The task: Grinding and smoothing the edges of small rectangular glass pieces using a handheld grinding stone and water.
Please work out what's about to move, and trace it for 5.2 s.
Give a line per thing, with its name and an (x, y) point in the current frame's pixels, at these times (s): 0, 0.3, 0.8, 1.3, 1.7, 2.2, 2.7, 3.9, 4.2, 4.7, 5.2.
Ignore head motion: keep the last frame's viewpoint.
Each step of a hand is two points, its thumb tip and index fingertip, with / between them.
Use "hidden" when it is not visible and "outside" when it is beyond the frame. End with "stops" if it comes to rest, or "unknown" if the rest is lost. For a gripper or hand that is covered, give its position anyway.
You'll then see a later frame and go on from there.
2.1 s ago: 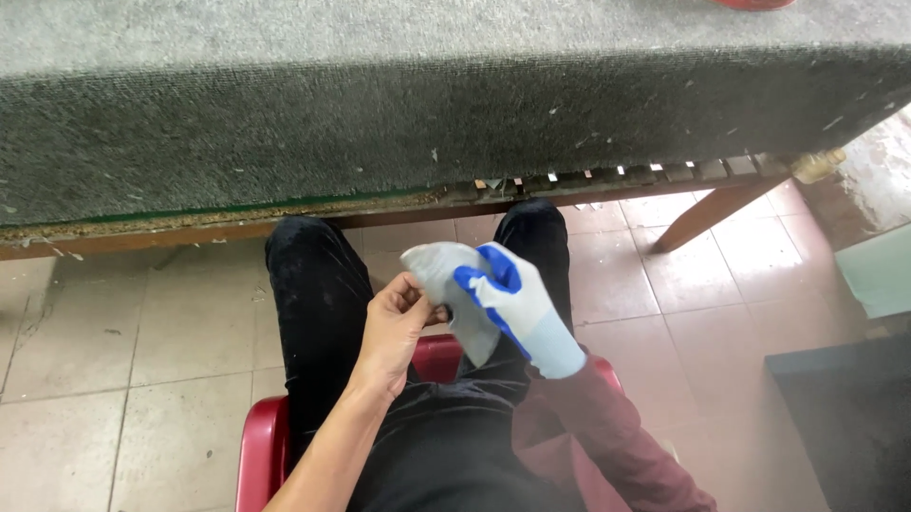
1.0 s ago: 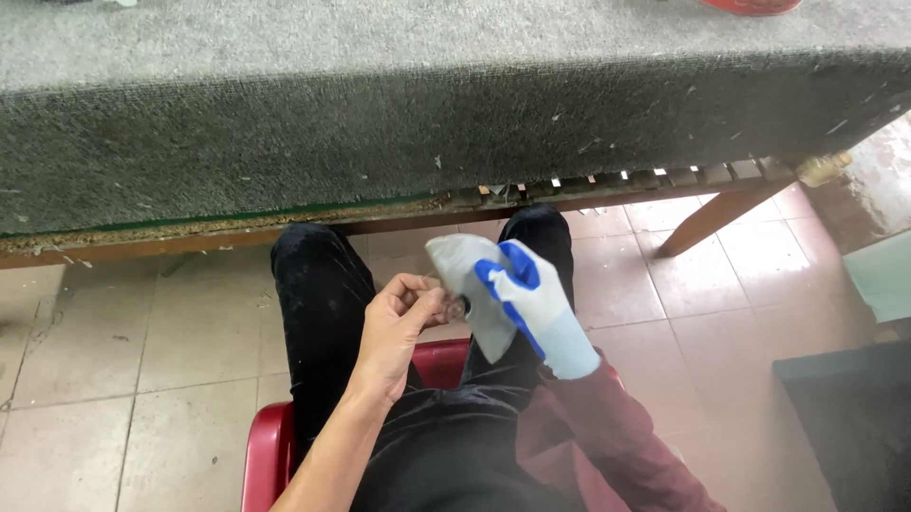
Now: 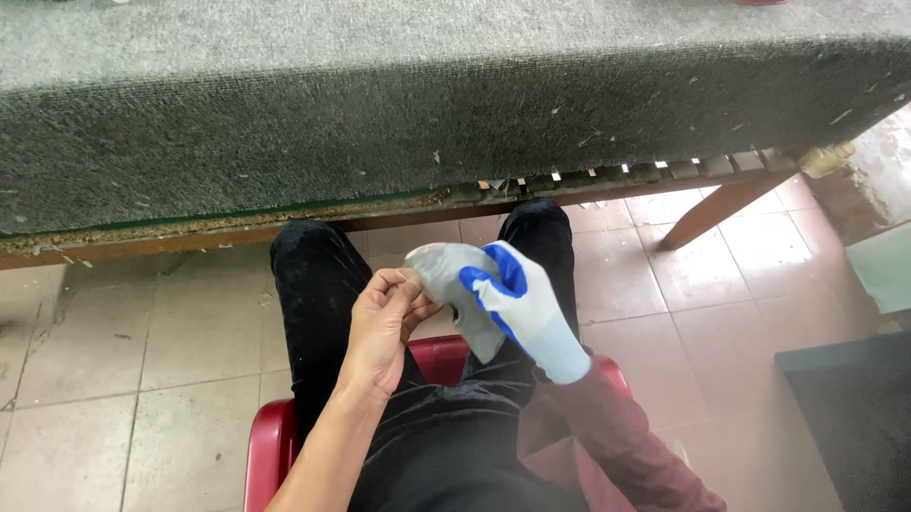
gray half-disc grinding stone: (461, 289) (455, 293) (464, 276) (451, 288) (459, 280) (448, 302) (459, 286) (468, 276) (468, 278) (455, 293) (466, 290)
small rectangular glass piece: (423, 292) (416, 296) (429, 286) (422, 301) (427, 290) (412, 307) (426, 295) (439, 288) (438, 291) (425, 303) (439, 302)
left hand: (422, 278)/(413, 278) (423, 278)/(412, 280) (428, 282)/(417, 286) (428, 284)/(415, 287) (428, 285)/(414, 288) (427, 284)/(413, 288) (428, 285)/(416, 282) (435, 286)/(429, 285) (435, 288)/(431, 287) (439, 289)/(430, 290) (444, 293)/(435, 295)
right hand: (469, 277)/(473, 257) (463, 284)/(468, 262) (474, 279)/(480, 258) (460, 288)/(468, 261) (465, 284)/(475, 258) (458, 297)/(463, 267) (465, 292)/(473, 261) (476, 277)/(486, 252) (474, 278)/(481, 253) (465, 288)/(472, 260) (473, 283)/(479, 257)

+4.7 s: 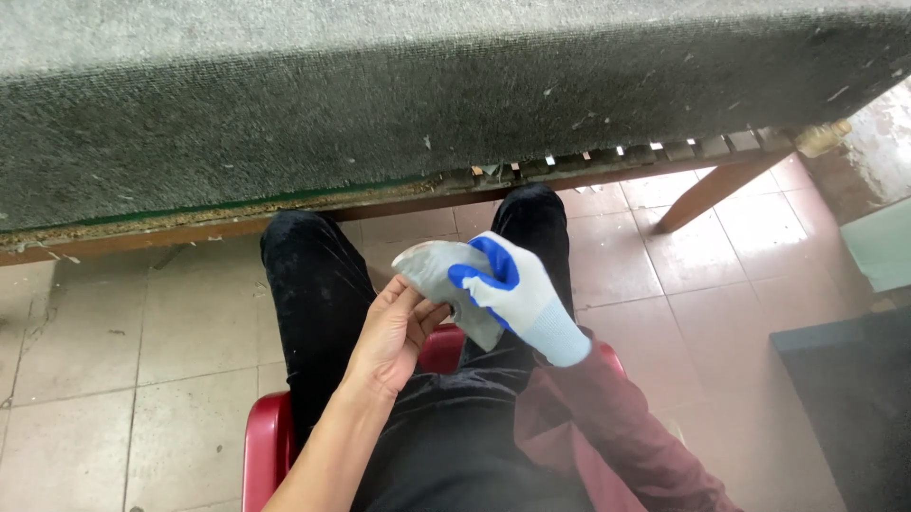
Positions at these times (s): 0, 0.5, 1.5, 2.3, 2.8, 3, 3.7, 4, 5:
gray half-disc grinding stone: (451, 284) (463, 282) (452, 289) (472, 268) (459, 287) (474, 277) (484, 272) (468, 279) (469, 281)
small rectangular glass piece: (421, 296) (436, 294) (421, 302) (445, 289) (427, 294) (436, 285) (443, 280) (438, 286) (455, 306)
left hand: (435, 281)/(426, 283) (440, 285)/(432, 287) (439, 282)/(431, 274) (444, 291)/(439, 285) (447, 290)/(443, 285) (446, 290)/(443, 287) (437, 282)/(436, 277) (433, 281)/(431, 280) (462, 304)/(457, 302)
right hand: (462, 280)/(468, 251) (470, 274)/(476, 248) (462, 281)/(465, 255) (477, 258)/(483, 240) (474, 268)/(473, 252) (484, 262)/(486, 246) (490, 251)/(495, 245) (473, 255)/(478, 260) (472, 269)/(482, 244)

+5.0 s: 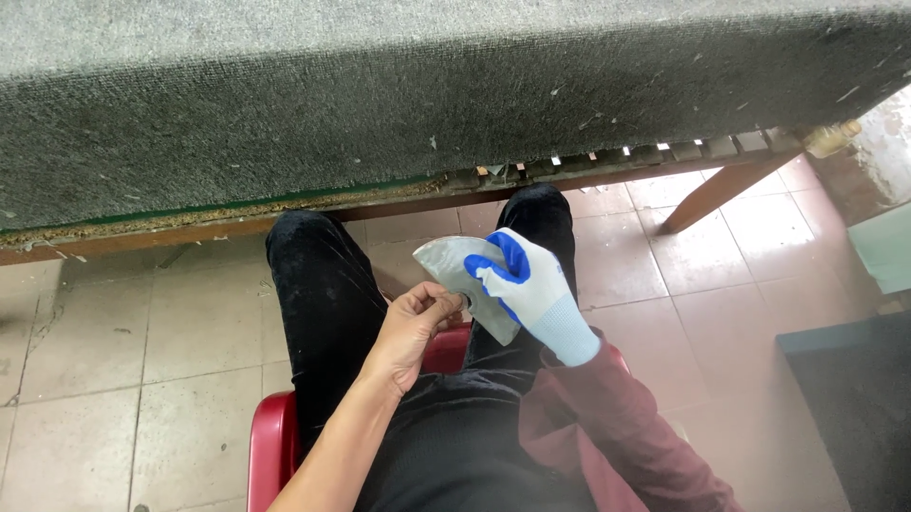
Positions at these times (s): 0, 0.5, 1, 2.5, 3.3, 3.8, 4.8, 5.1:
gray half-disc grinding stone: (471, 280) (474, 279) (466, 284) (450, 287) (449, 280) (454, 279) (452, 283) (448, 286)
small rectangular glass piece: (457, 304) (461, 308) (456, 311) (436, 306) stops
left hand: (465, 303)/(459, 301) (468, 304)/(464, 300) (462, 304)/(456, 297) (451, 295)/(448, 289) (450, 300)/(446, 294) (449, 297)/(445, 289) (445, 293)/(437, 288) (437, 283)/(432, 272)
right hand: (474, 268)/(485, 243) (477, 267)/(488, 242) (468, 279)/(477, 252) (464, 283)/(469, 250) (458, 283)/(464, 251) (462, 278)/(468, 243) (464, 286)/(468, 254) (456, 291)/(461, 257)

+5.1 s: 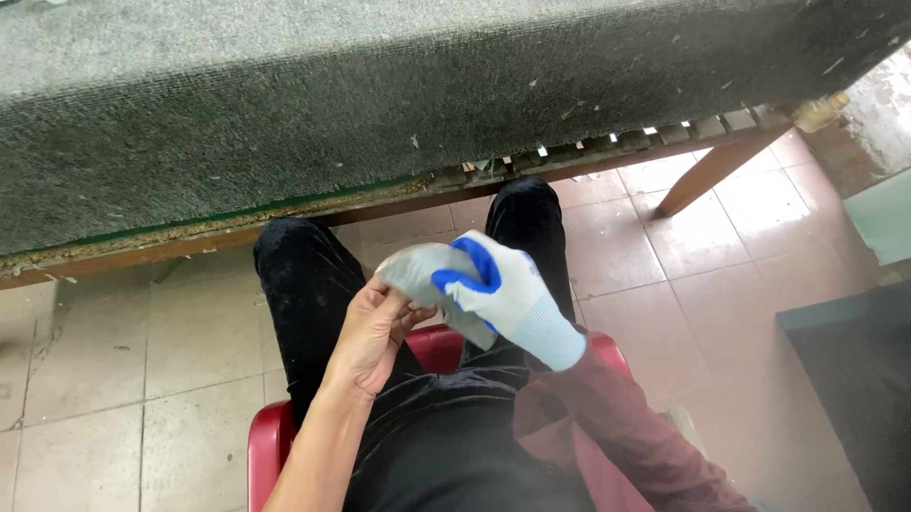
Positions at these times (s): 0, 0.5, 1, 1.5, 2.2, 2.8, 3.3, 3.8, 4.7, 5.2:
gray half-disc grinding stone: (437, 284) (430, 303) (449, 272) (429, 296) (434, 303) (452, 274) (448, 274) (462, 281) (466, 284) (477, 285)
small rectangular glass piece: (427, 302) (428, 299) (430, 296) hidden hidden (438, 299) (435, 300) (438, 300) (429, 294) (445, 292)
left hand: (425, 282)/(420, 271) (427, 289)/(422, 276) (428, 288)/(418, 286) (445, 297)/(434, 288) (446, 293)/(435, 282) (449, 291)/(439, 284) (451, 303)/(443, 293) stops
right hand: (445, 289)/(448, 254) (441, 301)/(442, 261) (456, 271)/(462, 239) (449, 285)/(448, 254) (448, 291)/(446, 258) (459, 272)/(461, 240) (462, 261)/(462, 237) (471, 254)/(470, 243) (465, 251)/(467, 252) (470, 246)/(467, 255)

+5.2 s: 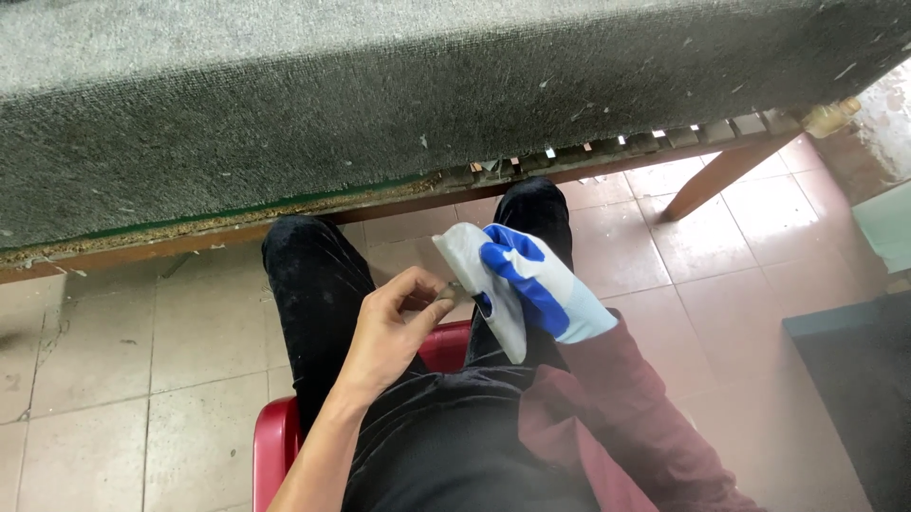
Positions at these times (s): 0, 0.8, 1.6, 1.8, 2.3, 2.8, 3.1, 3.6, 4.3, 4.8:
gray half-disc grinding stone: (484, 286) (484, 294) (491, 286) (491, 288) (491, 286) (484, 281) (485, 284) (480, 280) (472, 273) (467, 278)
left hand: (452, 307)/(451, 299) (468, 308)/(461, 297) (476, 313)/(470, 304) (474, 308)/(468, 300) (476, 310)/(469, 300) (468, 304)/(462, 295) (467, 303)/(461, 295) (459, 297)/(452, 290) stops
right hand: (478, 247)/(474, 256) (471, 248)/(458, 254) (493, 241)/(466, 257) (491, 240)/(465, 257) (488, 241)/(467, 256) (483, 230)/(460, 243) (478, 230)/(463, 241) (477, 233)/(477, 247) (483, 246)/(488, 238) (484, 251)/(485, 242)

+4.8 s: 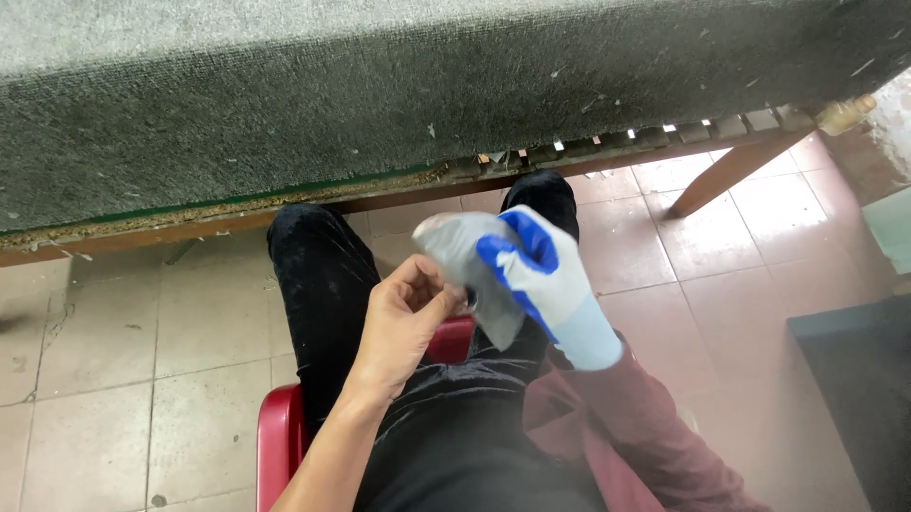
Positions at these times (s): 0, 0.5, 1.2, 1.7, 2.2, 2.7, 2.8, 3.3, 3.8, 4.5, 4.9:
gray half-disc grinding stone: (474, 270) (478, 274) (488, 260) (480, 270) (480, 269) (479, 264) (482, 263) (478, 270) (485, 268) (497, 278) (497, 275)

